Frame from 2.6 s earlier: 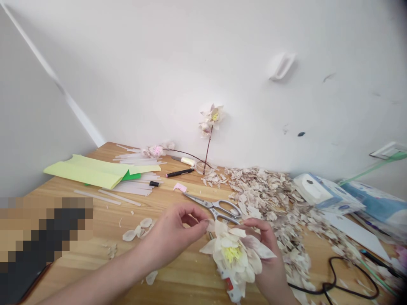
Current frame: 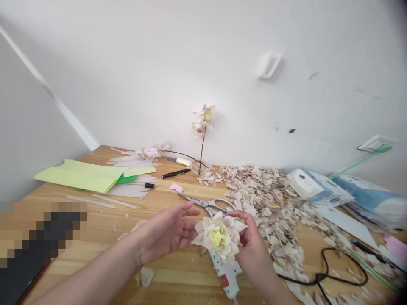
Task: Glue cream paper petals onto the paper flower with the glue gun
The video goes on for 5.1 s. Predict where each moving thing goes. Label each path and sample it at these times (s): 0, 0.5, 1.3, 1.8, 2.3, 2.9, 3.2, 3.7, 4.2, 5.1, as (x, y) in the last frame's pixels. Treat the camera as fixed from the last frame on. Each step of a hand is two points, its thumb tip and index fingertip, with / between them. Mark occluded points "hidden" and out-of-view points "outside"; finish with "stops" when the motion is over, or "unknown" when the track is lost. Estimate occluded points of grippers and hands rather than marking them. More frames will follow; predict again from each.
cream paper flower with yellow center: (219, 236) (220, 235) (219, 233) (218, 234) (220, 233) (223, 229) (213, 243) (191, 294) (191, 284) (191, 286)
left hand: (196, 202)/(204, 213) (195, 201)/(201, 209) (195, 202)/(202, 211) (194, 203)/(200, 211) (193, 201)/(198, 209) (187, 193)/(184, 179) (183, 188)/(183, 184) (173, 190)/(168, 186) (167, 216)/(169, 212) (155, 224)/(162, 213)
right hand: (220, 236)/(228, 216) (223, 233)/(231, 213) (224, 237)/(229, 214) (224, 235)/(228, 216) (224, 234)/(230, 214) (228, 230)/(235, 208) (216, 241)/(219, 217) (198, 278)/(188, 258) (219, 277)/(190, 245) (215, 237)/(213, 240)

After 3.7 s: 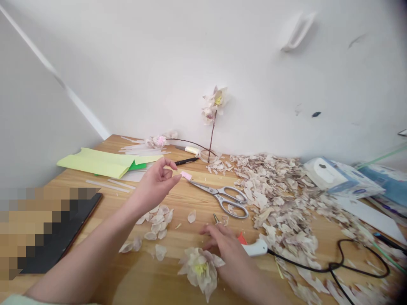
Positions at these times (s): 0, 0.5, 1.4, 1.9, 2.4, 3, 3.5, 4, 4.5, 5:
white hot glue gun: (249, 247) (249, 247) (249, 247) (249, 247) (249, 247) (249, 247) (249, 247) (249, 247) (235, 250) (247, 240)
cream paper petal: hidden hidden hidden (164, 210) (170, 202) (167, 201) (162, 204) (196, 194) (198, 193) (203, 196)
left hand: (183, 175)/(178, 172) (177, 200)/(179, 196) (166, 207)/(172, 198) (166, 211)/(174, 202) (159, 192)/(166, 191) (153, 221)/(169, 200) (158, 197)/(162, 187) (194, 191)/(196, 191) (201, 193)/(198, 184) (205, 195)/(201, 189)
right hand: (208, 257)/(198, 238) (228, 257)/(200, 227) (225, 222)/(222, 224) (220, 218)/(218, 219) (220, 216)/(216, 216) (171, 219)/(159, 217) (172, 206)/(164, 207) (204, 200)/(192, 194) (261, 255)/(236, 231) (260, 250)/(243, 230)

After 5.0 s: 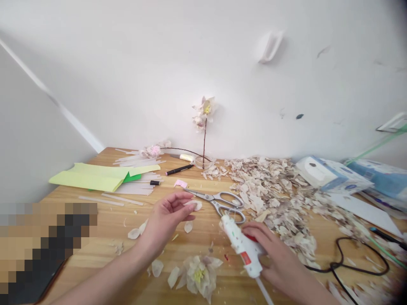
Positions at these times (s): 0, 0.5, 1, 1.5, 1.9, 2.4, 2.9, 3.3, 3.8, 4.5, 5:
white hot glue gun: (244, 247) (253, 232) (253, 229) (253, 223) (253, 223) (253, 223) (252, 221) (252, 220) (253, 221) (251, 222) (245, 231)
left hand: (198, 204)/(194, 198) (197, 204)/(191, 192) (197, 206)/(190, 192) (199, 207)/(192, 191) (200, 208)/(192, 192) (200, 208)/(191, 192) (200, 208)/(192, 192) (201, 209)/(193, 193) (200, 208)/(191, 192) (198, 207)/(190, 192) (189, 202)/(185, 188)
right hand: (258, 257)/(240, 236) (240, 240)/(243, 248) (238, 236)/(249, 255) (241, 226)/(250, 257) (242, 226)/(251, 255) (242, 226)/(250, 253) (243, 225)/(241, 249) (243, 223)/(241, 247) (243, 224)/(238, 246) (241, 228)/(243, 246) (234, 238)/(237, 235)

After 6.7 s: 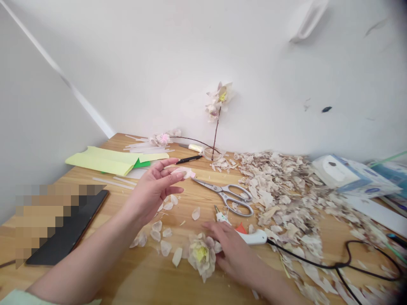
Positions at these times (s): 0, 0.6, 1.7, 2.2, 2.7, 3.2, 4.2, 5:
cream paper flower with yellow center: (202, 254) (241, 223) (253, 218) (250, 232) (244, 251) (245, 252) (249, 260) (254, 259)
cream paper petal: (183, 173) (195, 175) (223, 195) (221, 195) (227, 215) (227, 219) (228, 225) hidden
left hand: (184, 173)/(178, 160) (200, 175)/(188, 161) (227, 192)/(213, 171) (226, 193)/(215, 172) (229, 219)/(230, 189) (232, 226)/(232, 192) (232, 233)/(235, 198) (240, 205)/(239, 194)
right hand: (219, 253)/(201, 228) (238, 228)/(244, 190) (247, 204)/(243, 188) (246, 221)/(243, 196) (239, 238)/(236, 206) (238, 241)/(236, 207) (237, 246)/(233, 213) (237, 241)/(234, 212)

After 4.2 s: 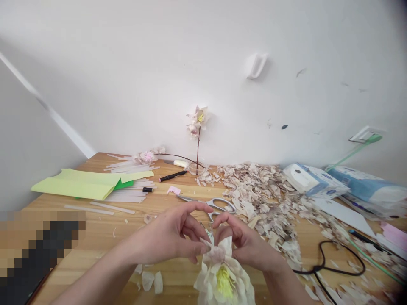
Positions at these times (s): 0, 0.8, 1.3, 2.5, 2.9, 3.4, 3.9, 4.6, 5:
cream paper flower with yellow center: (223, 279) (225, 277) (221, 261) (217, 236) (215, 233) (213, 229) (216, 227) (218, 231) (211, 233)
left hand: (211, 252)/(214, 215) (213, 223)/(217, 210) (207, 207)/(207, 202) (202, 201)/(200, 193) (211, 216)/(199, 192) (208, 214)/(200, 192) (209, 219)/(198, 187) (197, 224)/(199, 194) (190, 224)/(198, 194)
right hand: (220, 266)/(214, 231) (218, 261)/(216, 229) (213, 248)/(217, 220) (212, 223)/(215, 213) (209, 233)/(218, 212) (209, 233)/(220, 210) (211, 229)/(226, 212) (212, 227)/(226, 212) (211, 232)/(220, 215)

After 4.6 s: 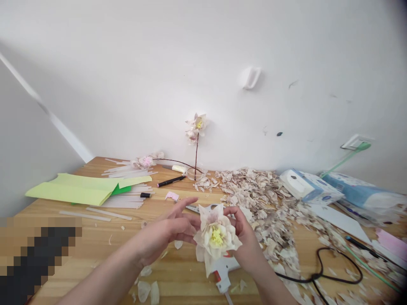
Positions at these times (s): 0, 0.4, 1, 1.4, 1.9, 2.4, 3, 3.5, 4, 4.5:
cream paper flower with yellow center: (216, 237) (209, 240) (209, 237) (208, 231) (210, 228) (216, 216) (220, 222) (226, 221) (205, 251) (215, 240)
left hand: (195, 231)/(198, 200) (189, 230)/(196, 199) (194, 225)/(199, 203) (192, 203)/(188, 189) (192, 201)/(192, 194) (215, 239)/(215, 236) (151, 189)/(145, 195) (164, 184)/(158, 190) (162, 194)/(154, 205) (178, 239)/(182, 230)
right hand: (210, 233)/(224, 218) (209, 239)/(218, 221) (209, 239)/(220, 220) (210, 235)/(219, 215) (212, 232)/(223, 212) (217, 222)/(230, 207) (225, 222)/(243, 209) (225, 216)/(221, 208) (210, 252)/(206, 240) (219, 246)/(214, 234)

